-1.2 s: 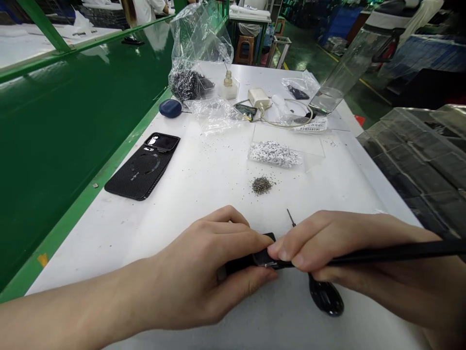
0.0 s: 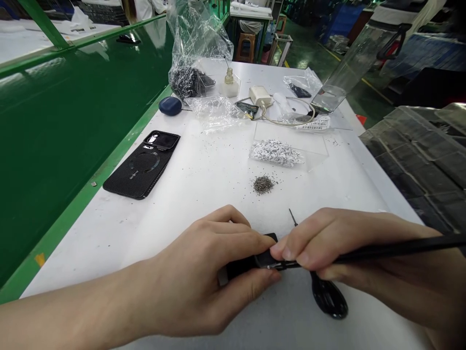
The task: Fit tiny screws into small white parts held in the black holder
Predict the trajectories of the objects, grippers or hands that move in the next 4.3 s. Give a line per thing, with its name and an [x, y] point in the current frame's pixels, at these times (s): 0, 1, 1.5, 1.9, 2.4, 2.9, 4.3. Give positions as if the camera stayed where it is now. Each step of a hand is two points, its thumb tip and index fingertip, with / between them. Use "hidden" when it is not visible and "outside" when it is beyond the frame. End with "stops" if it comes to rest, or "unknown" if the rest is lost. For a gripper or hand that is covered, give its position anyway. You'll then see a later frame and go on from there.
black tweezers: [375, 253] [382, 242] [388, 248] [382, 241] [375, 242] [380, 245] [392, 257]
left hand: [273, 272]/[282, 283] [273, 269]/[282, 272] [273, 269]/[285, 269] [274, 273]/[286, 275] [273, 271]/[281, 277] [277, 275]/[283, 278] [273, 272]/[282, 274]
right hand: [306, 278]/[301, 280] [307, 275]/[300, 275] [305, 279]/[296, 277] [302, 271]/[296, 272] [300, 267]/[293, 265] [305, 273]/[295, 275] [307, 280]/[298, 284]

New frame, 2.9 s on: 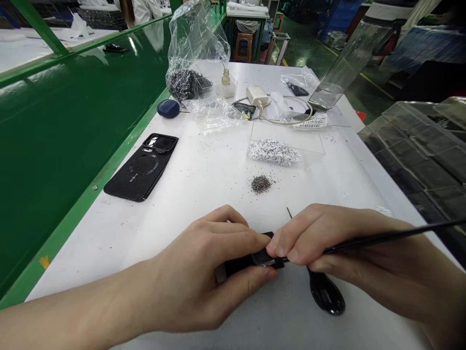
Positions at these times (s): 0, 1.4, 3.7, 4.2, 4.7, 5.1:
black tweezers: [368, 241] [376, 251] hidden [372, 218] [337, 215] [326, 203]
left hand: [273, 273]/[281, 276] [269, 270]/[279, 272] [270, 267]/[285, 257] [267, 263]/[281, 254] [267, 262]/[283, 253] [268, 264]/[289, 253]

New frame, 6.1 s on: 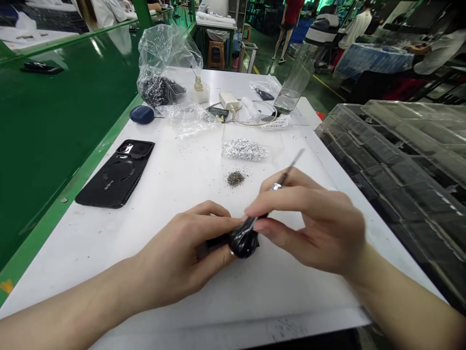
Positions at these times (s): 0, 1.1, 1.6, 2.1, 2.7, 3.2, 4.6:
black tweezers: [289, 188] [289, 188] [289, 188] [289, 188] [289, 188] [289, 188] [317, 194]
black-handled screwdriver: [258, 220] [277, 240] stops
small black holder block: [229, 239] [231, 232] [231, 232] [231, 232] [237, 226] [232, 222] [239, 236]
small white plastic part: hidden hidden hidden [321, 167] [253, 221] [237, 226] [241, 241]
right hand: [255, 222]/[254, 222] [313, 192]/[313, 190] [303, 194]/[303, 195] [318, 180]/[336, 172] [265, 228]/[265, 234] [245, 221]/[233, 225] [294, 188]/[322, 195]

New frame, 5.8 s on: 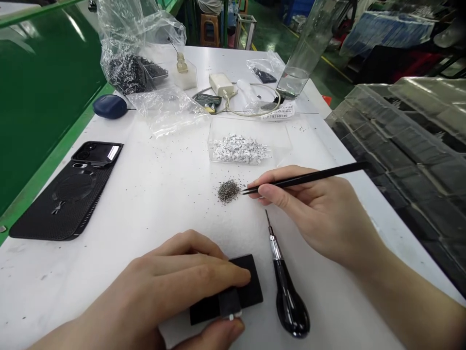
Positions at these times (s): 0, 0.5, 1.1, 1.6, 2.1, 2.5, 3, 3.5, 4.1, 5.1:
black tweezers: [306, 178] [302, 191] [321, 179] [326, 253] [329, 270] [329, 263] [321, 248] [326, 249] [329, 258] [327, 253]
small black holder block: [229, 303] [229, 304] [227, 305] [222, 285] [221, 288] [219, 288] [222, 286] [223, 284] [222, 287] [219, 290]
small white plastic part: [232, 317] [231, 316] [230, 314] [227, 289] [227, 293] [225, 293] [228, 291] [228, 290] [228, 292] [225, 293]
right hand: [255, 188]/[253, 190] [250, 197]/[246, 194] [262, 191]/[257, 192] [261, 300]/[245, 307] [256, 316]/[238, 323] [257, 310]/[241, 310] [261, 284]/[243, 290] [258, 281]/[243, 284] [261, 297]/[244, 308] [258, 291]/[242, 304]

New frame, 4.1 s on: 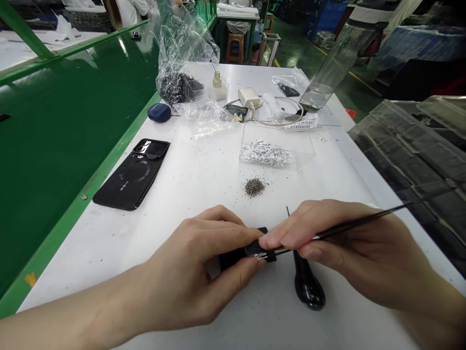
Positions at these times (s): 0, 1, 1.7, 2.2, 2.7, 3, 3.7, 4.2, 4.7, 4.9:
black tweezers: [346, 227] [345, 226] [349, 224] [364, 234] [349, 215] [326, 230] [332, 219] [345, 221] [340, 225] [334, 224]
small black holder block: [254, 250] [253, 250] [253, 249] [253, 250] [249, 238] [247, 230] [247, 231] [255, 248] stops
small white plastic part: [258, 256] [256, 255] [257, 254] [257, 256] [251, 243] [249, 235] [250, 237] [258, 254] stops
left hand: [256, 257]/[278, 258] [256, 260]/[281, 259] [255, 260]/[286, 256] [257, 259]/[288, 256] [249, 246]/[275, 239] [250, 241]/[269, 232] [249, 241]/[270, 234] [256, 255]/[269, 261] [260, 260]/[276, 260] [258, 259]/[278, 260]
right hand: [289, 252]/[281, 247] [286, 250]/[278, 249] [288, 251]/[281, 251] [291, 260]/[282, 259] [296, 249]/[294, 253] [284, 263]/[274, 266] [291, 247]/[287, 252] [291, 249]/[285, 250] [288, 249]/[281, 246] [288, 247]/[284, 243]

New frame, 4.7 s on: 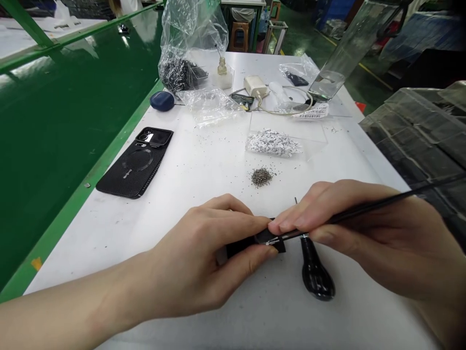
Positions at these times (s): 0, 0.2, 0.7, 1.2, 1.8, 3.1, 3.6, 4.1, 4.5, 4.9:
black tweezers: [360, 209] [354, 207] [353, 177] [335, 183] [351, 171] [362, 211] [364, 215] [360, 219] stops
left hand: [267, 248]/[285, 249] [266, 247]/[287, 249] [266, 245]/[285, 235] [261, 245]/[295, 236] [259, 245]/[300, 229] [266, 248]/[284, 258] [266, 247]/[295, 253] [266, 246]/[289, 254] stops
right hand: [300, 236]/[293, 232] [300, 234]/[297, 228] [290, 185]/[285, 181] [284, 186]/[277, 180] [292, 179]/[287, 183] [301, 243]/[294, 232] [300, 248]/[296, 236] stops

